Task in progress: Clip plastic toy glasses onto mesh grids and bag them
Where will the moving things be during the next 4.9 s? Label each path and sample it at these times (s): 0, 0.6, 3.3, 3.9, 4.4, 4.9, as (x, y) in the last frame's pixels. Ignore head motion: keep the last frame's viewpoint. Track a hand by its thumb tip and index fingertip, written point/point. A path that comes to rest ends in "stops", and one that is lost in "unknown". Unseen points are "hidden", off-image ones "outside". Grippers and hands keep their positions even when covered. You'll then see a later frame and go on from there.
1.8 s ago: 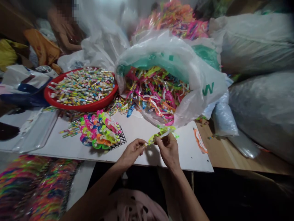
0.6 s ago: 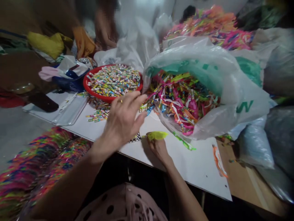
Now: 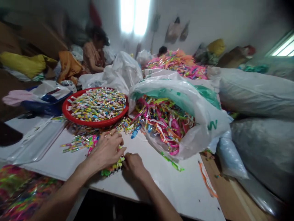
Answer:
mesh grid of colorful toy glasses: (108, 158) (110, 156) (134, 162) stops
small clear plastic bag: hidden hidden (71, 91) (147, 121) (180, 156) (184, 170)
left hand: (125, 149)/(123, 148) (125, 146)/(117, 151) (29, 57)/(34, 56) (131, 95)/(131, 95) (175, 118)/(182, 123) (207, 152)/(198, 145)
right hand: (130, 160)/(128, 160) (153, 149)/(153, 149) (149, 141)/(151, 136) (169, 130)/(162, 133) (184, 143)/(180, 153) unknown

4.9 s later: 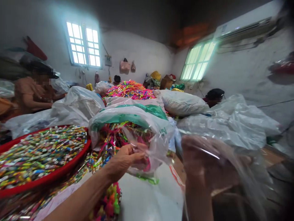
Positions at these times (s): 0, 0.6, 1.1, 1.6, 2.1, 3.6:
small clear plastic bag: (138, 178) (147, 190) (137, 201) (140, 197) (141, 175) (111, 154)
left hand: (147, 156)/(147, 152) (151, 161)/(148, 162) (147, 169)/(139, 171) (149, 166)/(144, 173) (135, 151)/(130, 151) (103, 168)/(97, 173)

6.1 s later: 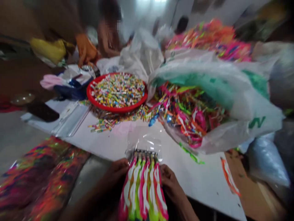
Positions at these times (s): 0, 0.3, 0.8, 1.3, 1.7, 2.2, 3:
mesh grid of colorful toy glasses: (144, 187) (145, 200) (151, 179) (140, 162) (142, 163) (135, 152) (144, 163)
small clear plastic bag: (144, 172) (145, 184) (150, 173) (142, 160) (143, 161) (137, 152) (144, 162)
pink paper label: hidden hidden hidden hidden hidden (123, 131) (150, 114)
left hand: (132, 168)/(132, 175) (126, 184)/(126, 192) (129, 168)/(126, 178) (119, 143)/(117, 153) (114, 155)/(110, 168) (113, 168)/(111, 177) (138, 144)/(135, 149)
right hand: (158, 181)/(160, 180) (166, 199)/(168, 196) (170, 181)/(172, 174) (174, 147)/(180, 145) (167, 126)/(168, 123) (125, 134)/(125, 132) (156, 114)/(157, 109)

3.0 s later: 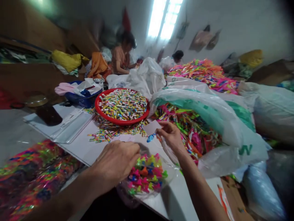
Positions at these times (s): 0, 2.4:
mesh grid of colorful toy glasses: (145, 174) outside
small clear plastic bag: (145, 173) outside
left hand: (140, 155)/(137, 160) outside
right hand: (157, 129)/(159, 124) (52, 182)/(54, 188)

